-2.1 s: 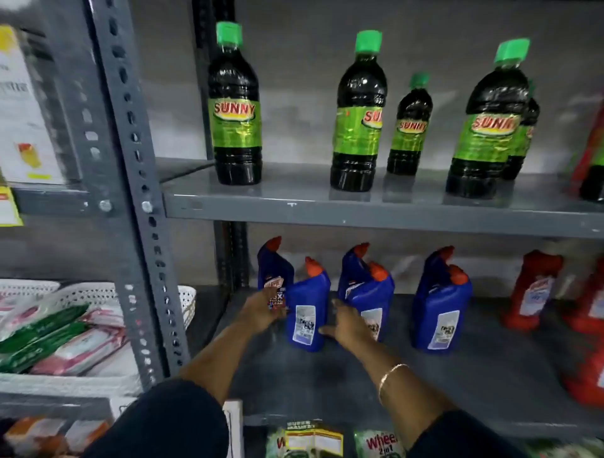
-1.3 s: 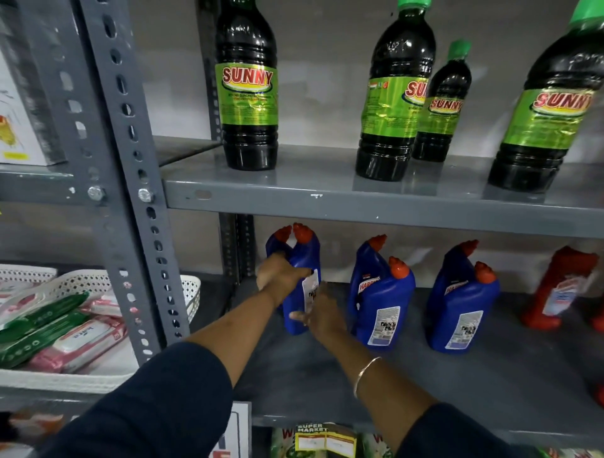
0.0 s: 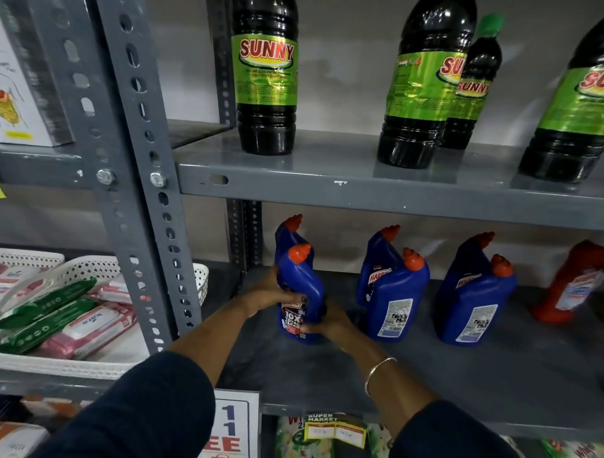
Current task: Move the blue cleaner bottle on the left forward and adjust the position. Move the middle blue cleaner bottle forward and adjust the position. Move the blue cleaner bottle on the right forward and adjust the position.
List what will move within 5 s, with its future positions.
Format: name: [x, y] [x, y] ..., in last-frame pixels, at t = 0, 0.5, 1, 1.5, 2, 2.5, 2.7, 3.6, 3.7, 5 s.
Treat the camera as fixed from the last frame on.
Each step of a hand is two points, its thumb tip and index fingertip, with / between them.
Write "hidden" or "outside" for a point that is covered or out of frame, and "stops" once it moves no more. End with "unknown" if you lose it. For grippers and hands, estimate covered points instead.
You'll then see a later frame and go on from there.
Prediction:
blue Harpic cleaner bottle: [397, 297] [397, 297] [396, 297] [402, 262] [398, 289] [394, 301] [397, 300] [390, 295] stops
left hand: [307, 290]/[300, 263] [378, 249]/[363, 226] [398, 300]/[388, 278] [417, 264]/[391, 264] [401, 297]/[398, 273] [401, 308]/[394, 282] [412, 309]/[400, 277] [485, 307]/[471, 287] [490, 302]/[475, 284] [491, 314]/[482, 288]
right hand: [301, 333]/[313, 302] [391, 337]/[408, 327] [398, 319]/[403, 303] [383, 301]/[411, 283] [393, 332]/[393, 301] [392, 339]/[391, 309] [393, 342]/[395, 308] [478, 327]/[478, 308] [484, 320]/[481, 304] [487, 342]/[477, 312]

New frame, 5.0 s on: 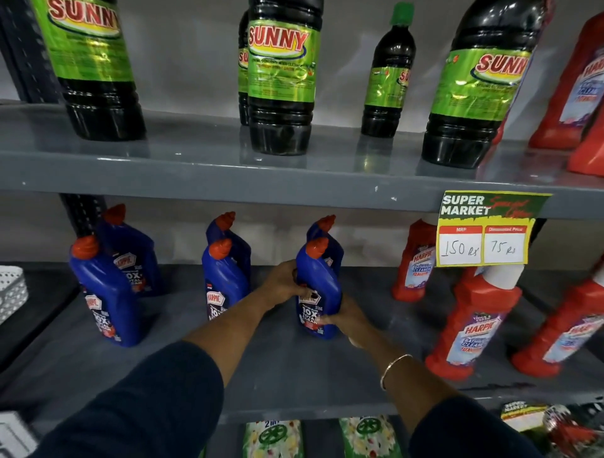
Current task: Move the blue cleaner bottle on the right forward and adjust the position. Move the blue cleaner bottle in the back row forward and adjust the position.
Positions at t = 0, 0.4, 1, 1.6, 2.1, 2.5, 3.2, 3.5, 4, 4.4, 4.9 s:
blue Harpic cleaner bottle: [107, 294] [107, 294] [107, 294] [107, 294] [107, 294] [107, 294] [107, 294] [110, 296] [106, 302] [81, 337] [64, 336]
blue Harpic cleaner bottle: [226, 284] [226, 284] [226, 284] [226, 284] [229, 292] [224, 313] [219, 333] stops
blue Harpic cleaner bottle: [318, 290] [318, 292] [321, 309] [325, 320] stops
left hand: [311, 298]/[313, 272] [316, 301]/[314, 277] [320, 332]/[315, 306] [303, 345]/[298, 335] [212, 304]/[213, 294] [214, 324]/[215, 305] [174, 351]/[162, 349] [89, 312]/[79, 313] [90, 316]/[91, 300] [59, 358]/[63, 334] [37, 359]/[49, 330]
right hand: [314, 326]/[317, 296] [314, 328]/[316, 300] [325, 352]/[324, 323] [342, 389]/[352, 381] [220, 323]/[236, 299] [217, 347]/[233, 321] [206, 424]/[229, 429] [117, 354]/[145, 342] [96, 331]/[126, 317] [77, 369]/[109, 348] [66, 366]/[98, 346]

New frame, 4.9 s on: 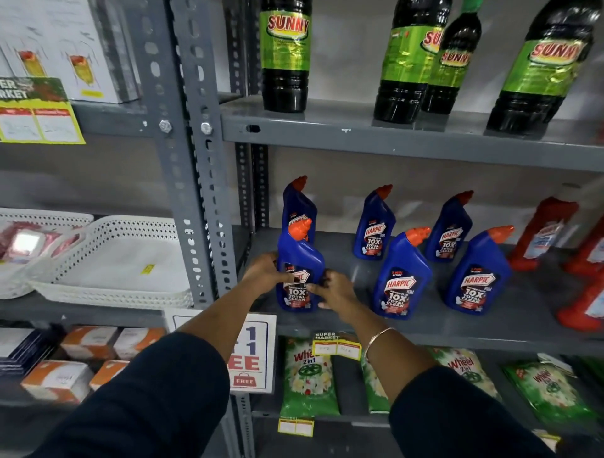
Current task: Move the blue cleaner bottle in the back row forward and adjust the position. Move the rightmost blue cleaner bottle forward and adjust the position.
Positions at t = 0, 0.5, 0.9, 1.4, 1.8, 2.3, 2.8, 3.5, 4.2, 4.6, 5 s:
blue Harpic cleaner bottle: [402, 277] [402, 277] [402, 277] [402, 277] [402, 277] [397, 278] [386, 275] [388, 275] [390, 279] [379, 275] [379, 275]
left hand: [296, 280]/[289, 263] [294, 280]/[286, 266] [294, 280]/[286, 266] [293, 278]/[287, 265] [305, 250]/[273, 211] [398, 284]/[387, 264] [386, 285]/[375, 269] [391, 285]/[383, 270] [410, 264]/[385, 246] [479, 254]/[465, 225] [490, 280]/[469, 262]
right hand: [305, 288]/[312, 279] [304, 290]/[310, 279] [302, 289]/[309, 278] [303, 288]/[310, 277] [338, 299]/[353, 296] [403, 304]/[409, 294] [399, 301]/[396, 286] [405, 288]/[408, 279] [420, 290]/[427, 280] [488, 293]/[507, 286] [492, 297]/[491, 286]

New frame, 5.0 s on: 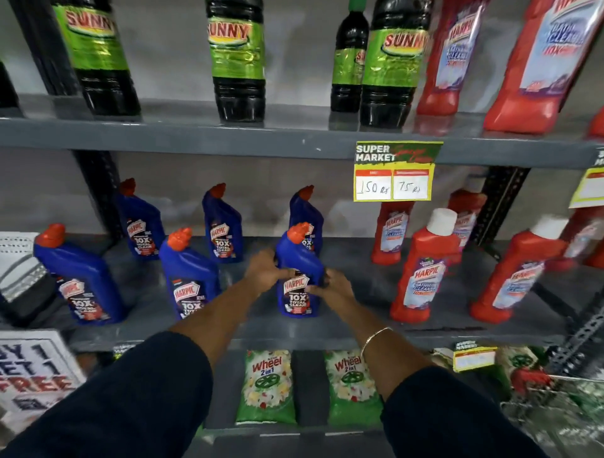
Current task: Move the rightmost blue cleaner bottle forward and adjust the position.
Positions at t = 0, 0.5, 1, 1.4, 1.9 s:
left hand: [295, 275]/[285, 258] [301, 280]/[290, 266] stops

